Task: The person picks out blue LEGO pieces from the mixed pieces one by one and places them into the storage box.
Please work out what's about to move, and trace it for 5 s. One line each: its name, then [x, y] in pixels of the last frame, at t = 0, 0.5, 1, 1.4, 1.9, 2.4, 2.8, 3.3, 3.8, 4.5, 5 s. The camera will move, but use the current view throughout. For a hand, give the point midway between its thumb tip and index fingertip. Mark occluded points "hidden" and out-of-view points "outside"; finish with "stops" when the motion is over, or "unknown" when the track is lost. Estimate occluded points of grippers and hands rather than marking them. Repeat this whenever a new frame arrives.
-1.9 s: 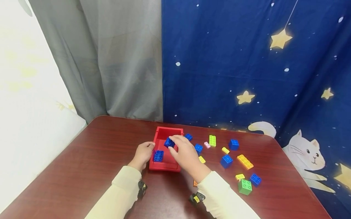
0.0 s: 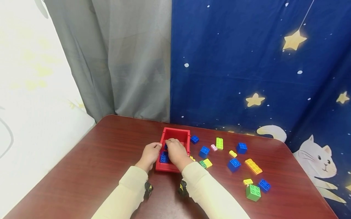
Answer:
right hand: [163, 146] [162, 146] [161, 146] [161, 149] [161, 149] [160, 149] [160, 149] [160, 146] [161, 144] [166, 147] [182, 150]

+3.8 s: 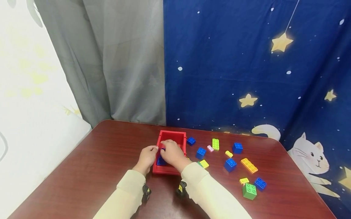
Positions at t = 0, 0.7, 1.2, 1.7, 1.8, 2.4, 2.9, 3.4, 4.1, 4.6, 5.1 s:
right hand: [157, 147] [163, 149] [178, 151] [197, 152] [199, 152] [217, 154] [224, 157] [225, 161] stops

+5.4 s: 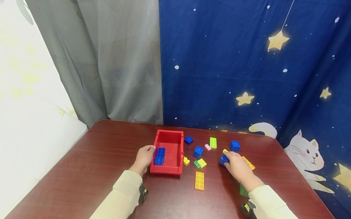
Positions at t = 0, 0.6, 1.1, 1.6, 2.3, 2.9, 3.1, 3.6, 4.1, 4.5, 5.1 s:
blue square LEGO brick: [224, 161] [221, 155] [214, 151] [202, 147] [183, 141] [172, 139] [169, 138] [166, 139] [163, 139] [161, 140] [161, 143]
right hand: [222, 159] [218, 154] [212, 150] [200, 147] [181, 141] [168, 138] [165, 138] [162, 138] [160, 139] stops

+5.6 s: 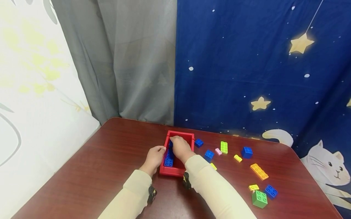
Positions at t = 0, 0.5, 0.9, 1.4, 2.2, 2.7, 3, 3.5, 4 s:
right hand: [168, 142] [168, 143] [167, 143] [167, 143] [168, 144] [169, 142] [174, 144] [186, 150] [197, 160]

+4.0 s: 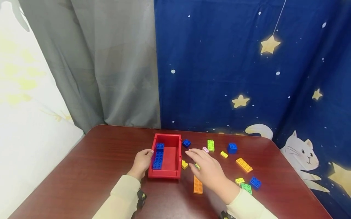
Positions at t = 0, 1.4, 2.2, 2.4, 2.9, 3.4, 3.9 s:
right hand: [185, 160] [241, 170] [250, 182] stops

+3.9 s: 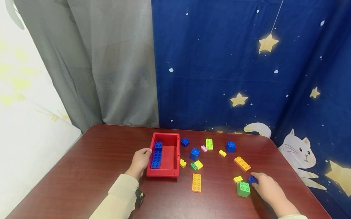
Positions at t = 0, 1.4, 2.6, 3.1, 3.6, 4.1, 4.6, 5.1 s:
blue rectangular LEGO brick: [253, 180] [224, 162] [180, 158] [170, 159] [164, 160] [162, 163] stops
right hand: [249, 181] [221, 163] [176, 159] [165, 160] [160, 161] [158, 164] stops

